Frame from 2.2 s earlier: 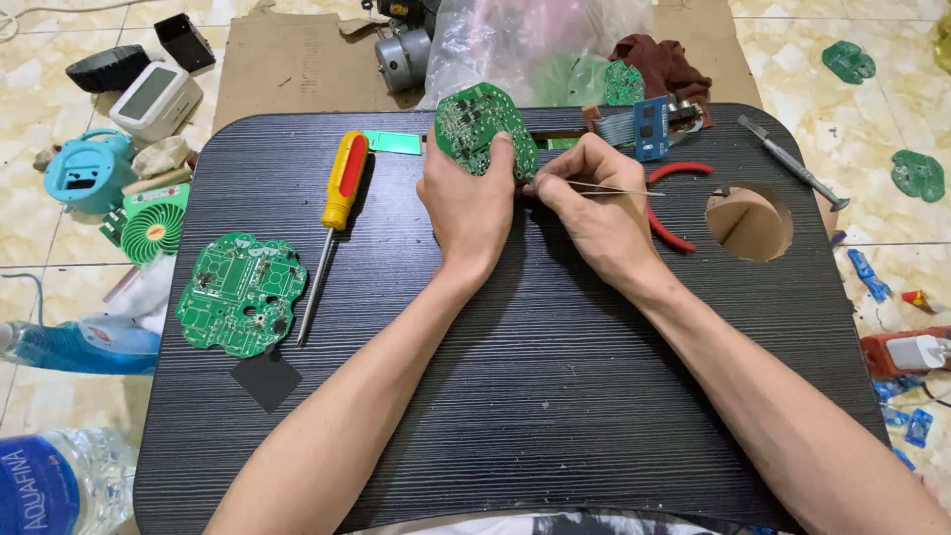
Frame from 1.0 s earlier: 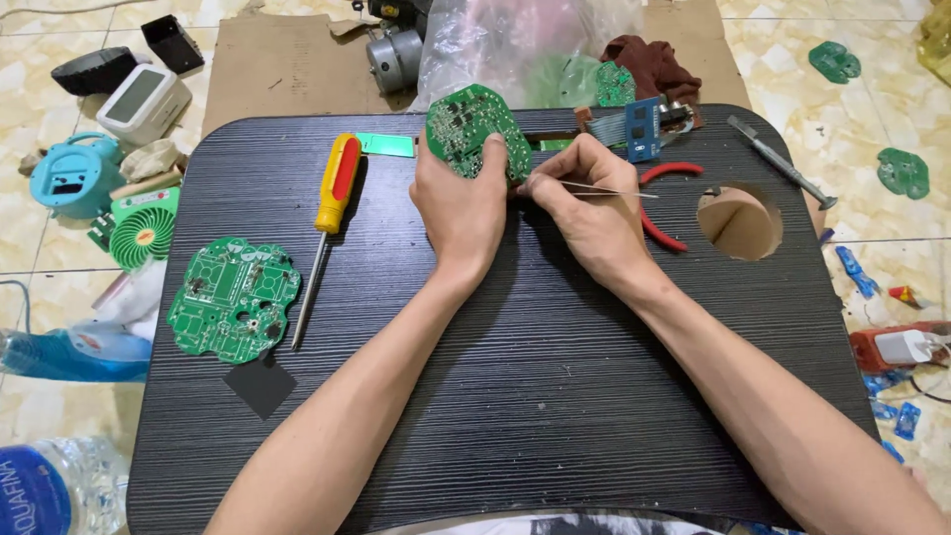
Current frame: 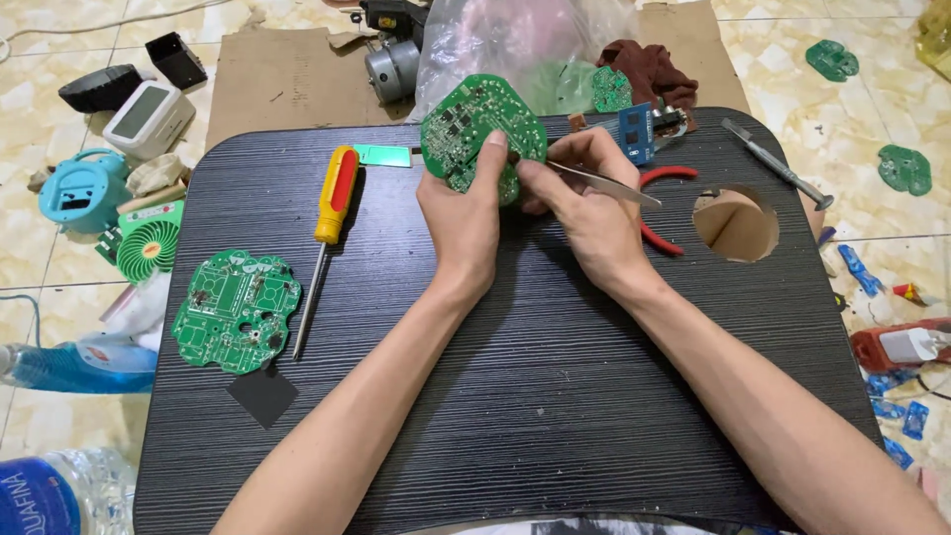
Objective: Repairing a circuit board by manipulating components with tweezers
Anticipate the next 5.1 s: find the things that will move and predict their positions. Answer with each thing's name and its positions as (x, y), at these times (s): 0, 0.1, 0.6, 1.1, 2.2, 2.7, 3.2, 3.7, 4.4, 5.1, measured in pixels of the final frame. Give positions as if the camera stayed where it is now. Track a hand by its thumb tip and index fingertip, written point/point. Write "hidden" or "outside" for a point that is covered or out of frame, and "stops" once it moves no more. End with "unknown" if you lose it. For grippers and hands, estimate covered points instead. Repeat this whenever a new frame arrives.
green circuit board with soldered components: (483, 135) (489, 136) (496, 145) (491, 144) (489, 148) (482, 142) (472, 137) (508, 172) (496, 145) (510, 152)
metal tweezers: (594, 180) (597, 182) (615, 179) (611, 183) (619, 184) (616, 186) (601, 170) (620, 165) (607, 181) (621, 174)
left hand: (506, 133)/(490, 134) (507, 130)/(493, 138) (525, 139)/(473, 130) (502, 146)/(451, 104) (497, 140)/(456, 110) (498, 144)/(438, 94) (491, 138)/(421, 93) (509, 160)/(483, 119) (505, 148)/(464, 133) (468, 126)/(483, 122)
right hand: (524, 167)/(544, 156) (526, 167)/(543, 157) (554, 148)/(551, 155) (540, 157)/(550, 170) (548, 171)/(542, 175) (548, 166)/(556, 156) (545, 164)/(549, 154) (569, 136)/(574, 137) (526, 181)/(547, 165) (553, 156)/(570, 144)

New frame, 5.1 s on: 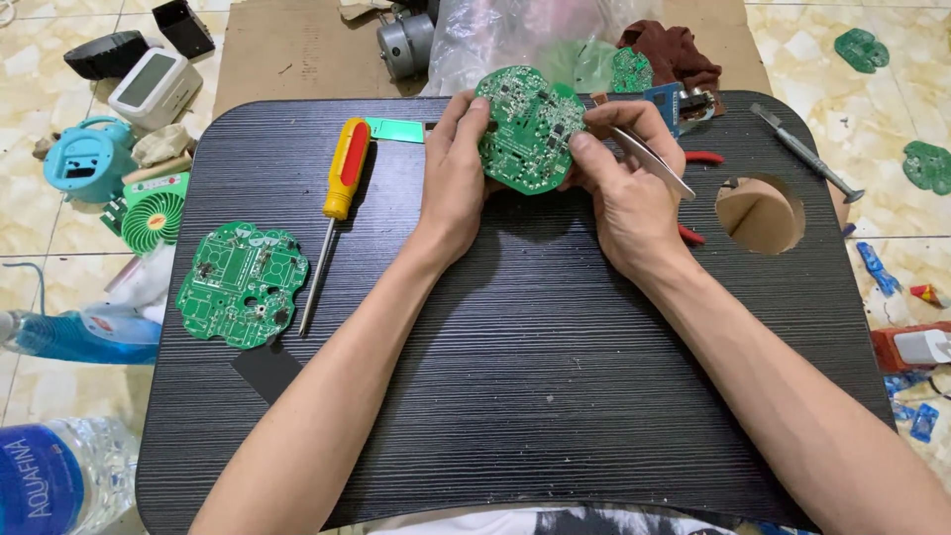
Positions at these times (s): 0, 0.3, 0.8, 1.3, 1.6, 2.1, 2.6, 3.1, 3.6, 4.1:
green circuit board with soldered components: (528, 129) (523, 131) (547, 146) (484, 102) (471, 114) (487, 120) (485, 123) stops
metal tweezers: (643, 156) (643, 157) (655, 160) (582, 195) (587, 178) (571, 172) (575, 152) (561, 173) (558, 176) (564, 181)
left hand: (484, 101)/(499, 98) (489, 100)/(503, 113) (546, 129)/(533, 100) (486, 96)/(476, 84) (466, 93)/(417, 57) (493, 95)/(450, 71) (487, 97)/(441, 78) (483, 105)/(439, 84) (481, 104)/(436, 88) (485, 105)/(446, 79)
right hand: (573, 135)/(591, 122) (568, 142)/(589, 131) (583, 130)/(611, 120) (511, 205)/(512, 169) (549, 249)/(522, 141) (553, 172)/(547, 138) (566, 149)/(561, 148) (553, 172)/(555, 165) (550, 175)/(554, 166) (550, 176)/(555, 174)

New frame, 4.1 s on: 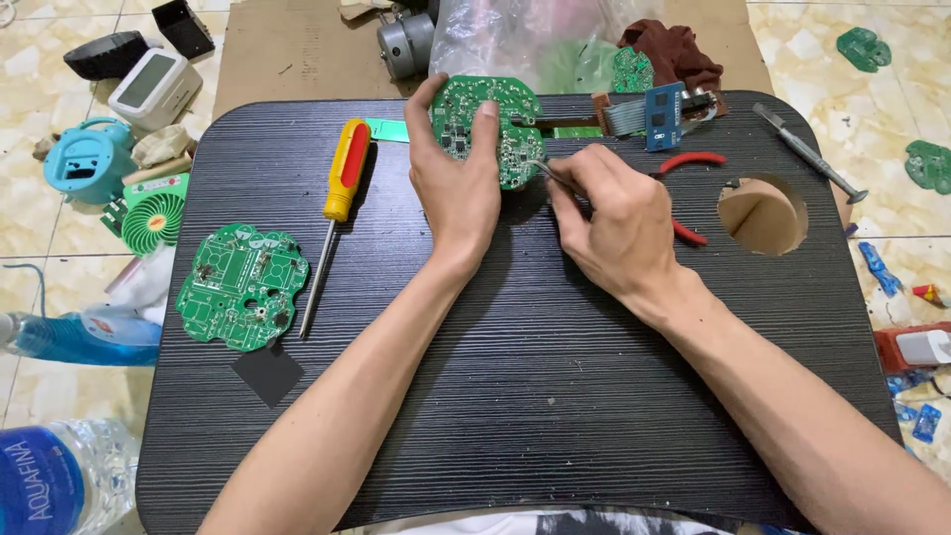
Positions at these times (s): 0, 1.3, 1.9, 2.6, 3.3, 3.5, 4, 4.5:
metal tweezers: (566, 183) (563, 183) (552, 181) (550, 180) (553, 176) (551, 175) stops

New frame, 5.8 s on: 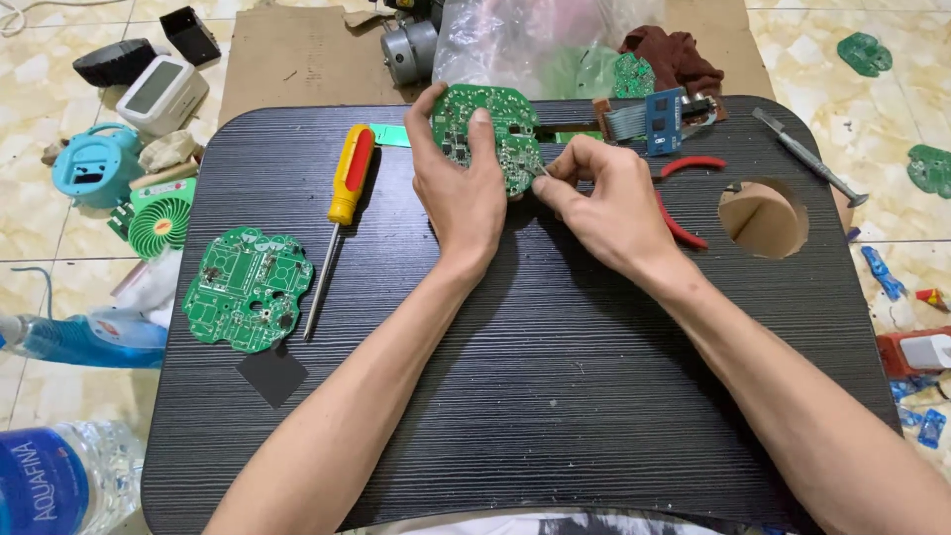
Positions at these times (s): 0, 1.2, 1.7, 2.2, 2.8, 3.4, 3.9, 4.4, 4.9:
metal tweezers: (557, 181) (604, 210) (615, 190) (599, 201) (595, 189) (590, 193) stops
left hand: (476, 114)/(446, 90) (484, 119)/(476, 100) (482, 123)/(492, 75) (435, 95)/(488, 67) stops
right hand: (539, 180)/(555, 193) (567, 206)/(539, 152) (605, 141)/(545, 177) (538, 190)/(526, 162) (533, 180)/(541, 176) (528, 182)/(538, 180) (529, 185)/(540, 185) stops

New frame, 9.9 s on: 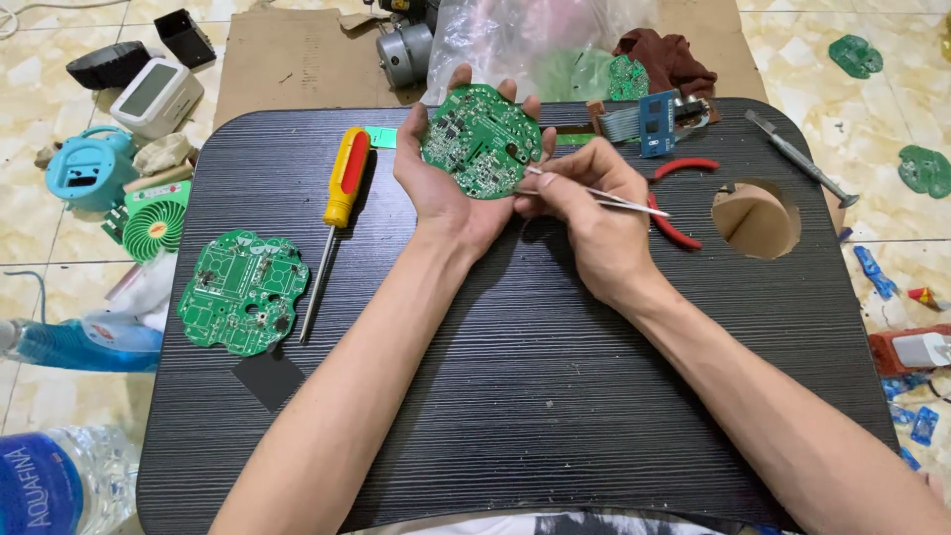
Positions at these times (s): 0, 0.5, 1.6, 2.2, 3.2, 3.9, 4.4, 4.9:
metal tweezers: (597, 196) (596, 197) (529, 215) (530, 209) (531, 212) (524, 209) (510, 210) (515, 211)
left hand: (425, 106)/(465, 74) (424, 104)/(467, 72) (425, 85)/(487, 83) (432, 91)/(488, 73) (434, 92)/(487, 75) (435, 96)/(485, 77) (432, 101)/(476, 79) (427, 102)/(472, 83)
right hand: (538, 176)/(553, 183) (535, 177)/(557, 184) (530, 205)/(505, 194) (507, 208)/(516, 214) (514, 211)/(524, 216) stops

